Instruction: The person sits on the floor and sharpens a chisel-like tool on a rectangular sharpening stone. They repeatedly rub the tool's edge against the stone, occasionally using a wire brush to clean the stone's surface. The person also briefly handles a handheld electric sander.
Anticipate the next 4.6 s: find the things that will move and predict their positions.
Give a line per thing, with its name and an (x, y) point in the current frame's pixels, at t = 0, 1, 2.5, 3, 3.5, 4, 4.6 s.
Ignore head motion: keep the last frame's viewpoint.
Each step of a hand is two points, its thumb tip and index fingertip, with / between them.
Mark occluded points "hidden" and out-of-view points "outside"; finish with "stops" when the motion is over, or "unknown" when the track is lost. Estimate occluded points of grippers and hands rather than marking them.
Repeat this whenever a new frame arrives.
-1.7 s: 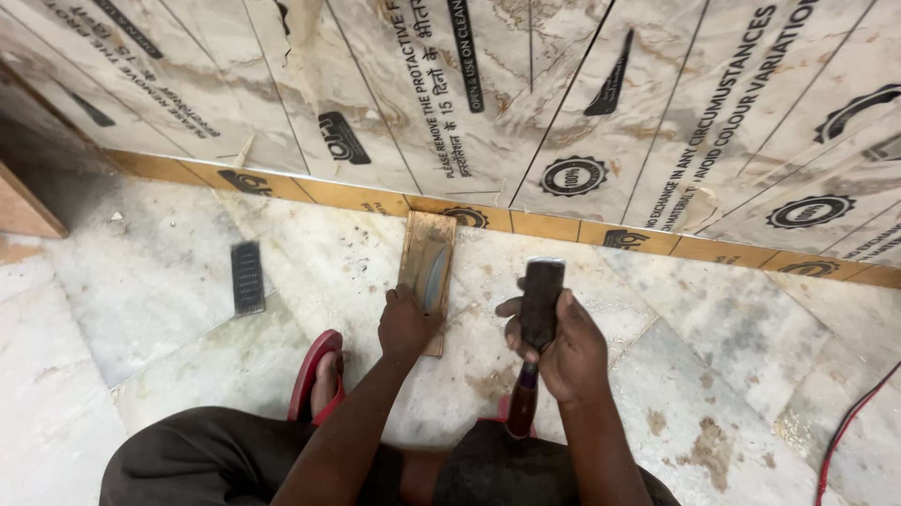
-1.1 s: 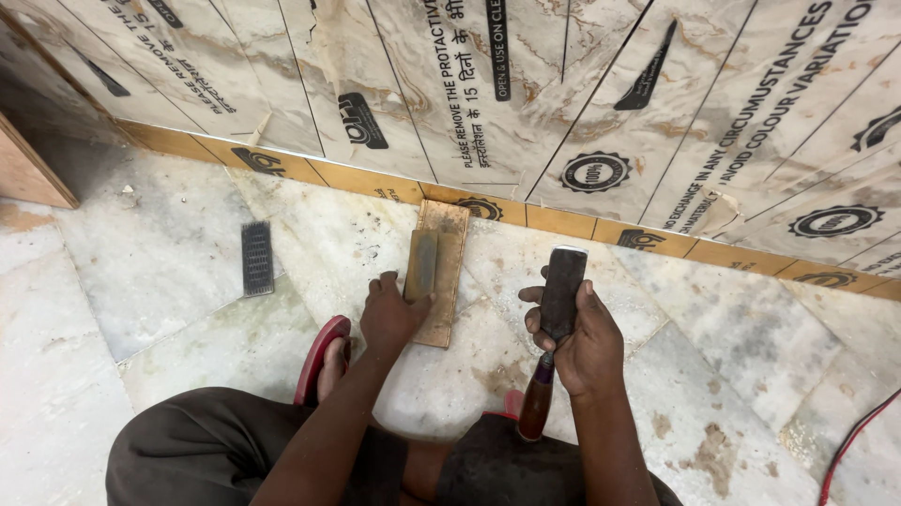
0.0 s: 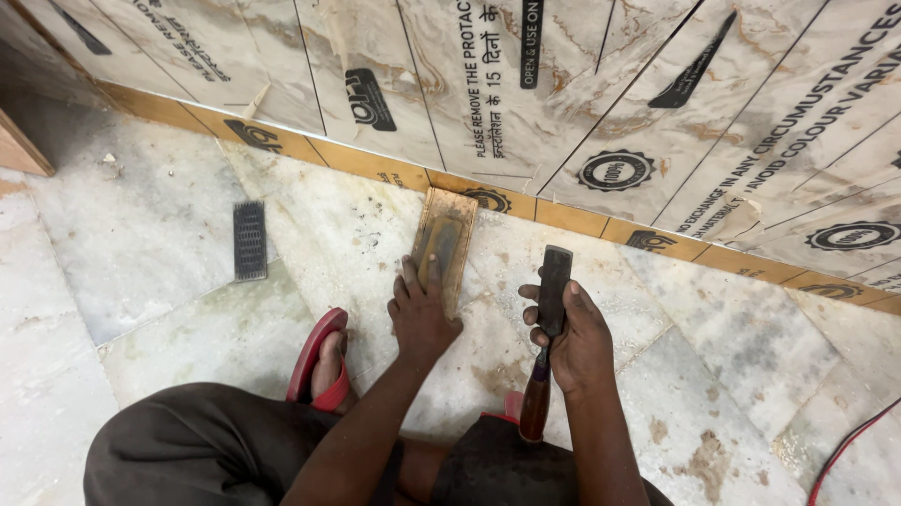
wide chisel with wooden handle: (545, 344) (536, 349) (531, 345) (550, 382) (575, 383) (540, 382) (533, 378)
rectangular wooden base board: (439, 260) (421, 286) (431, 259) stops
grey-yellow sharpening stone: (441, 253) (425, 282) (431, 248) (430, 257) (430, 257) (430, 257) (430, 249)
left hand: (455, 321)/(428, 256) (433, 361)/(405, 287) (430, 346)/(407, 278) (369, 376)/(362, 348) (390, 341)/(392, 309) (403, 312)/(385, 302) (416, 334)/(391, 281)
right hand: (578, 282)/(546, 276) (555, 285)/(532, 281) (539, 285)/(523, 284) (547, 321)/(538, 303) (515, 342)/(531, 314) (484, 351)/(499, 323) (473, 353)/(486, 326)

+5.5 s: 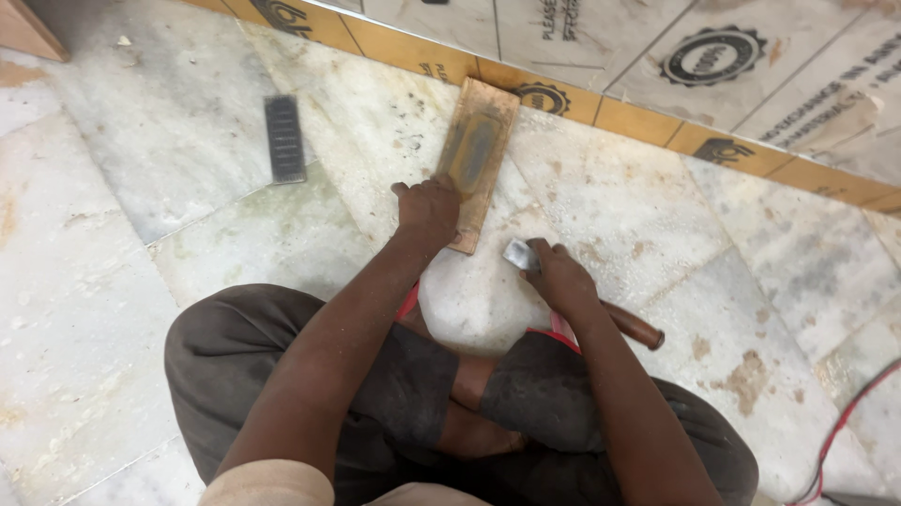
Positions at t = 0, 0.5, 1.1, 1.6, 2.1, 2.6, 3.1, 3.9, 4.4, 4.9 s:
wide chisel with wooden handle: (586, 295) (584, 292) (597, 291) (597, 291) (597, 291) (597, 291) (597, 291) (597, 291) (594, 287) (602, 283)
flat black ribbed brush: (284, 139) (273, 138) (424, 118) (501, 266) (494, 260) (493, 246) (493, 240) (506, 245) stops
left hand: (459, 240)/(438, 187) (291, 175)/(266, 161) (420, 176)/(403, 155) (472, 276)/(469, 244) (454, 250)/(462, 224) (448, 245)/(453, 236) (450, 251)/(456, 247) (450, 249)/(453, 242) (448, 246)/(453, 243) (457, 219)/(463, 192)
right hand: (524, 277)/(533, 246) (532, 265)/(540, 232) (536, 226)/(544, 212) (521, 257)/(532, 246) (481, 304)/(506, 235) (481, 294)/(505, 233) (481, 291)/(503, 236) (503, 264)/(523, 245) (555, 273)/(574, 253) (594, 237)/(615, 235)

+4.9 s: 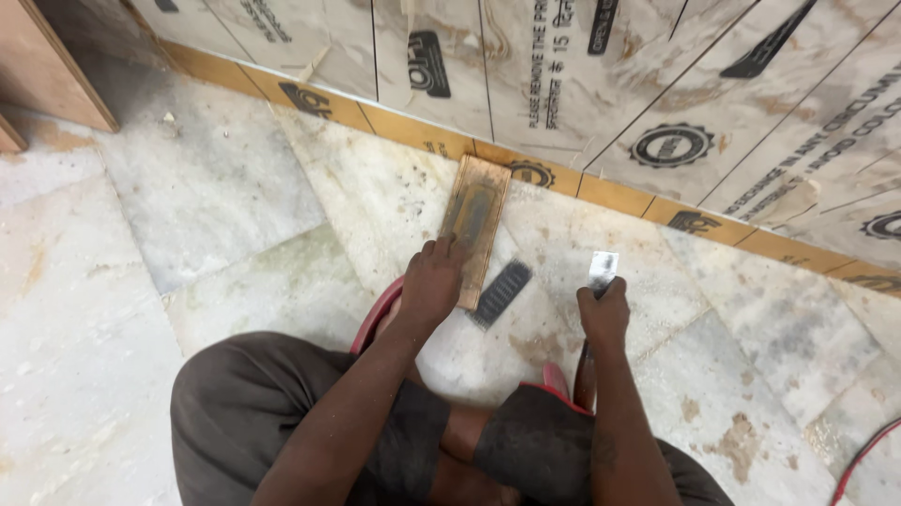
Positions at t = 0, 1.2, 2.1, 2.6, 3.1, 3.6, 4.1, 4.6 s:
wide chisel with wooden handle: (591, 335) (560, 248) (554, 283) (559, 271) stops
left hand: (454, 273)/(460, 248) (454, 259)/(477, 217) (450, 297)/(473, 251) (451, 287)/(469, 250) (453, 293)/(474, 244) (449, 292)/(474, 250) (444, 293)/(475, 258) (447, 286)/(480, 249)
right hand: (582, 291)/(601, 289) (486, 232)/(489, 219) (484, 267)/(481, 244) (489, 254)/(487, 238) stops

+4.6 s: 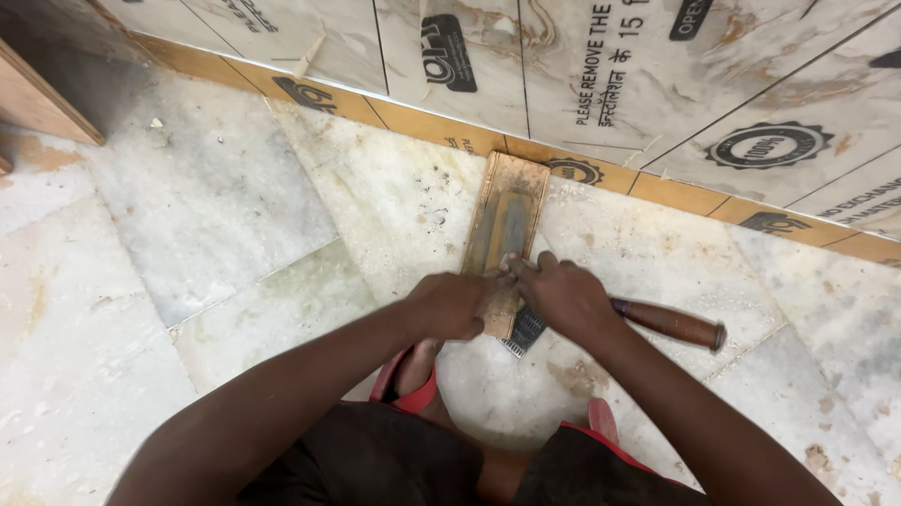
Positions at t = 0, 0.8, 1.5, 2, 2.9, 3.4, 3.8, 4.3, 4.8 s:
wide chisel with wooden handle: (611, 305) (613, 261) (615, 307) (614, 306) (610, 256) (612, 250) (614, 273) (613, 285) (620, 287)
left hand: (478, 323)/(514, 276) (497, 254)/(517, 225) (497, 329)/(517, 269) (500, 317)/(512, 274) (496, 266)/(516, 228) (494, 257)/(512, 219) (479, 284)/(496, 255) (479, 294)/(507, 260) (494, 327)/(493, 281)
right hand: (522, 284)/(517, 257) (530, 232)/(529, 205) (530, 279)/(523, 247) (527, 277)/(524, 255) (526, 228)/(527, 216) (523, 224)/(524, 202) (528, 263)/(527, 247) (522, 275)/(522, 247) (525, 277)/(525, 260)

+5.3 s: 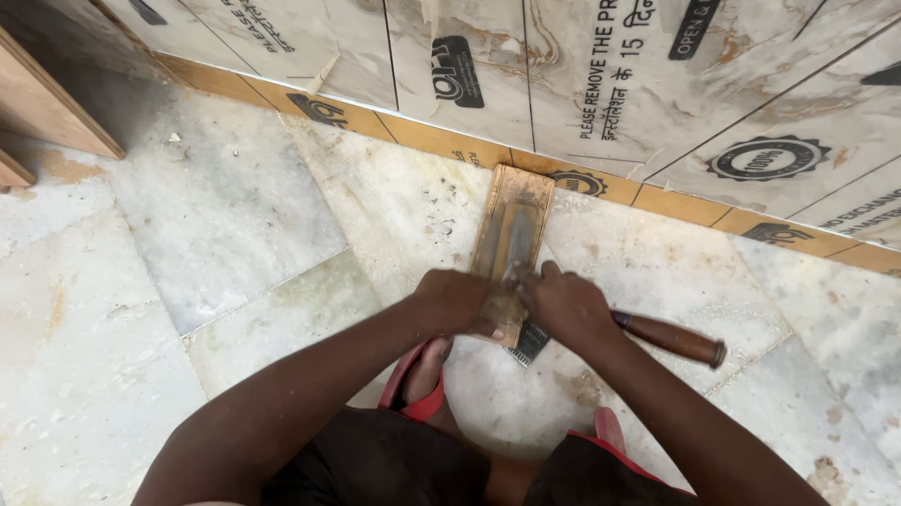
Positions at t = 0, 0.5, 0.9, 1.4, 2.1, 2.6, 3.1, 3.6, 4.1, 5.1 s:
wide chisel with wooden handle: (617, 319) (603, 331) (604, 293) (605, 267) (614, 328) (616, 291) (612, 278) (608, 268) (626, 268) (624, 292)
left hand: (494, 334)/(506, 288) (489, 353)/(501, 295) (515, 301)/(503, 262) (515, 287)/(501, 242) (506, 344)/(511, 282) (512, 317)/(512, 264) (515, 304)/(516, 233) (512, 296)/(495, 258) (529, 291)/(532, 227) (517, 311)/(523, 256)
right hand: (527, 296)/(520, 268) (521, 306)/(518, 276) (522, 264)/(526, 236) (525, 238)/(529, 227) (526, 295)/(524, 270) (528, 272)/(528, 252) (524, 256)/(528, 237) (522, 244)/(526, 230) (543, 239)/(545, 226) (541, 266)/(541, 243)

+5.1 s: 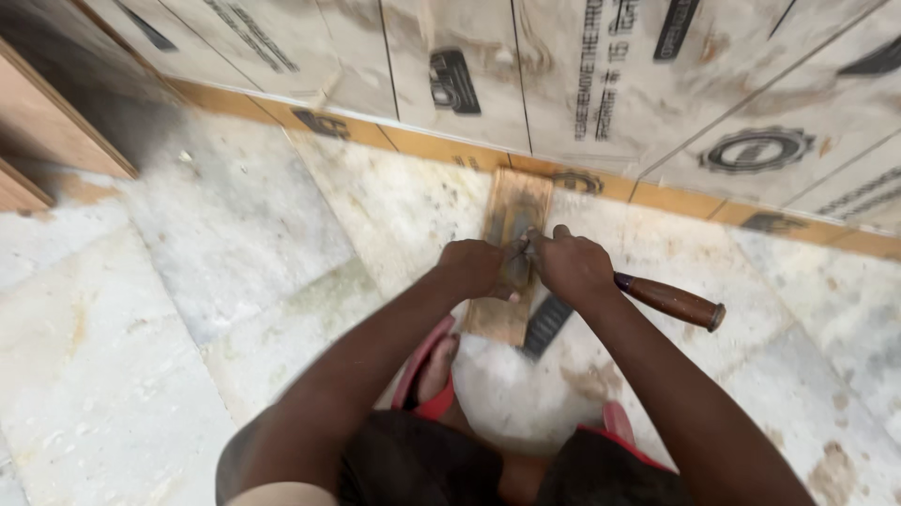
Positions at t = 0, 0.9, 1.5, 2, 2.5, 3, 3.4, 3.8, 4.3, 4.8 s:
wide chisel with wooden handle: (618, 281) (628, 318) (580, 407) (580, 412) (577, 414) (577, 412) (576, 413) (573, 413) (571, 413) (565, 410)
left hand: (514, 304)/(519, 250) (543, 270)/(526, 239) (572, 346)/(561, 348) (574, 347)/(557, 359) (556, 333)/(558, 350) (564, 342)/(551, 355) (572, 348)/(549, 359) (560, 333)/(548, 354) (568, 334)/(552, 349) (591, 354)/(547, 352)
right hand: (536, 258)/(536, 235) (626, 240)/(595, 252) (620, 340)/(563, 347) (634, 358)/(559, 351) (629, 359)/(556, 356) (625, 352)/(557, 354) (616, 350)/(552, 356) (614, 350)/(552, 363) (610, 346)/(549, 354) (600, 354)/(545, 359)

